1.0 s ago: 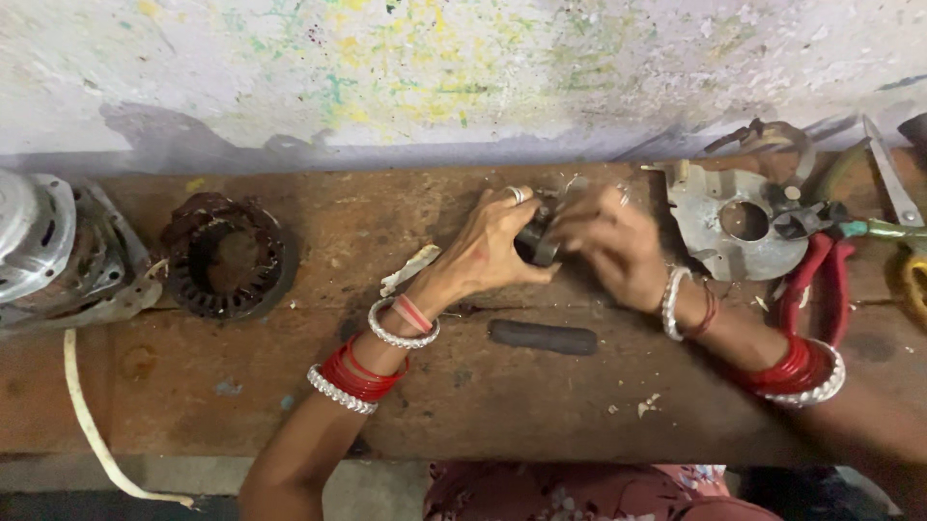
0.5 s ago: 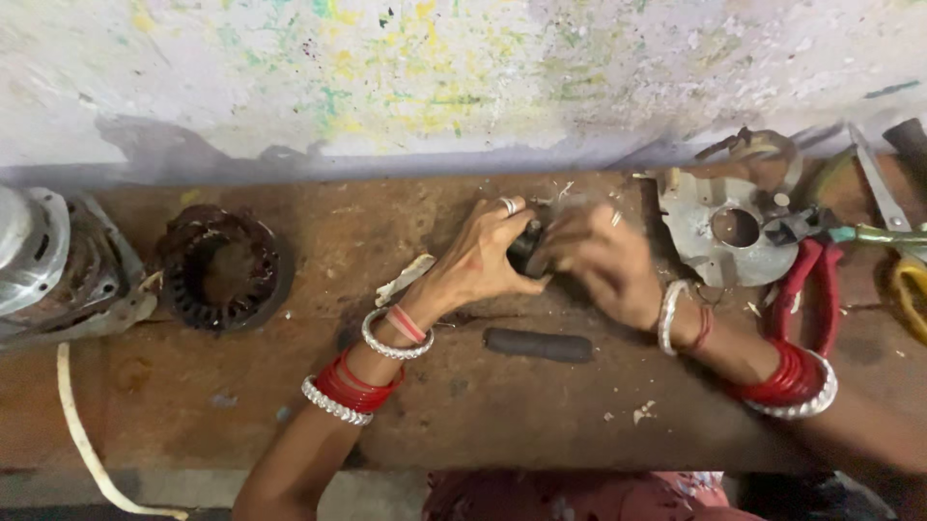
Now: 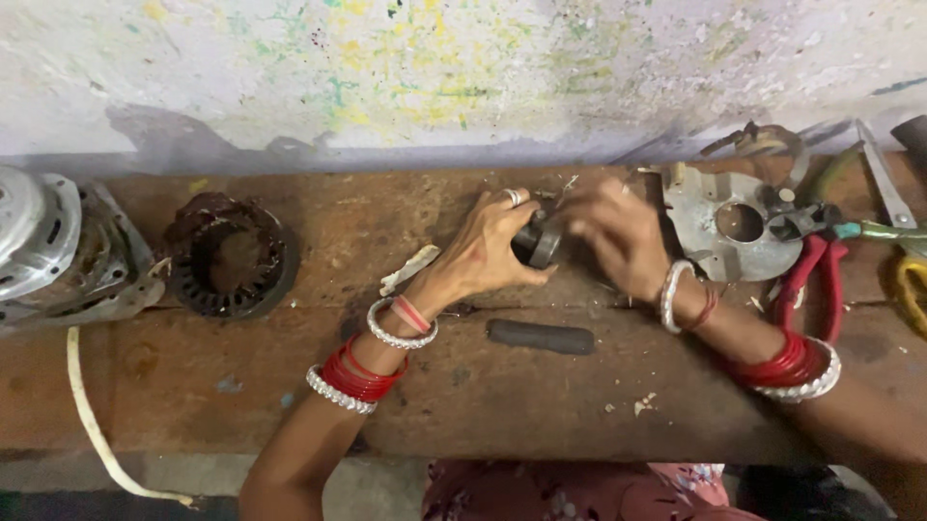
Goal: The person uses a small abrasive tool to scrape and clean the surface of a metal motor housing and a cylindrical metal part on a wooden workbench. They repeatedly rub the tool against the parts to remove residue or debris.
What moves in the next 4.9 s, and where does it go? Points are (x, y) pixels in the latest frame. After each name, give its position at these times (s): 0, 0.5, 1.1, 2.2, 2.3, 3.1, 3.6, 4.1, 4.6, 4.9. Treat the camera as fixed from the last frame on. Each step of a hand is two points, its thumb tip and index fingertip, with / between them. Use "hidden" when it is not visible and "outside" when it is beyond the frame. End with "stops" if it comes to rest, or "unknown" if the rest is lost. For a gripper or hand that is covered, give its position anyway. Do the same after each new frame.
right hand: (568, 225)/(558, 221) (564, 233)/(547, 241) (580, 227)/(563, 223) (565, 250)/(554, 246) (575, 228)/(552, 233) (583, 221)/(565, 209) (590, 202)/(577, 193) (578, 214)/(569, 201) (561, 238)/(542, 240) (559, 258)/(543, 249)

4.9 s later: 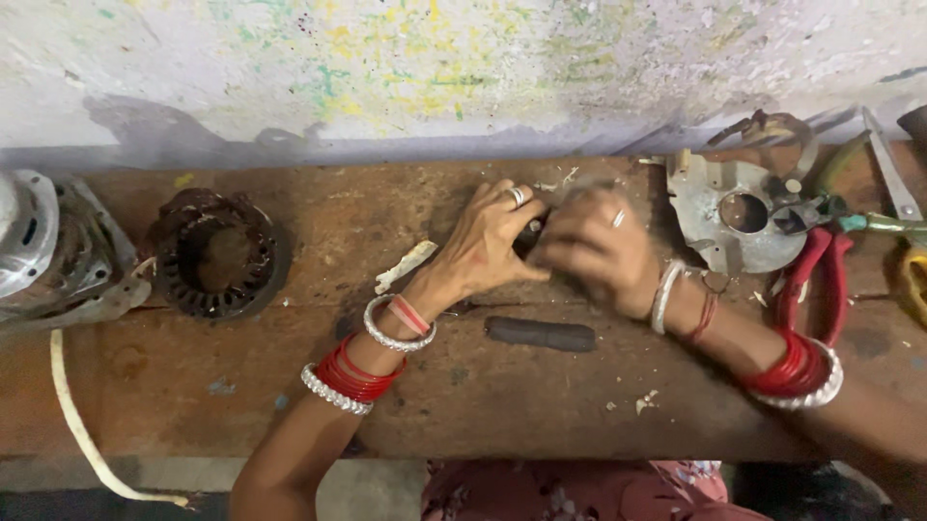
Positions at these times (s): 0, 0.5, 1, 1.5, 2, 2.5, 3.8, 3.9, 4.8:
small piece of sandpaper: (587, 194) (576, 206) (582, 202) (570, 215) (579, 208) (569, 199) stops
left hand: (547, 275)/(542, 212) (546, 270)/(541, 213) (540, 252)/(547, 212) (544, 272)/(542, 218) (538, 260)/(546, 216) (543, 273)/(539, 217) (542, 271)/(542, 217) (544, 277)/(543, 214) (545, 267)/(539, 213)
right hand: (562, 256)/(545, 247) (589, 218)/(557, 214) (572, 257)/(545, 253) (583, 216)/(558, 209) (577, 267)/(553, 255) (571, 228)/(552, 222) (575, 216)/(558, 207) (571, 252)/(551, 249) (570, 221)/(553, 211)

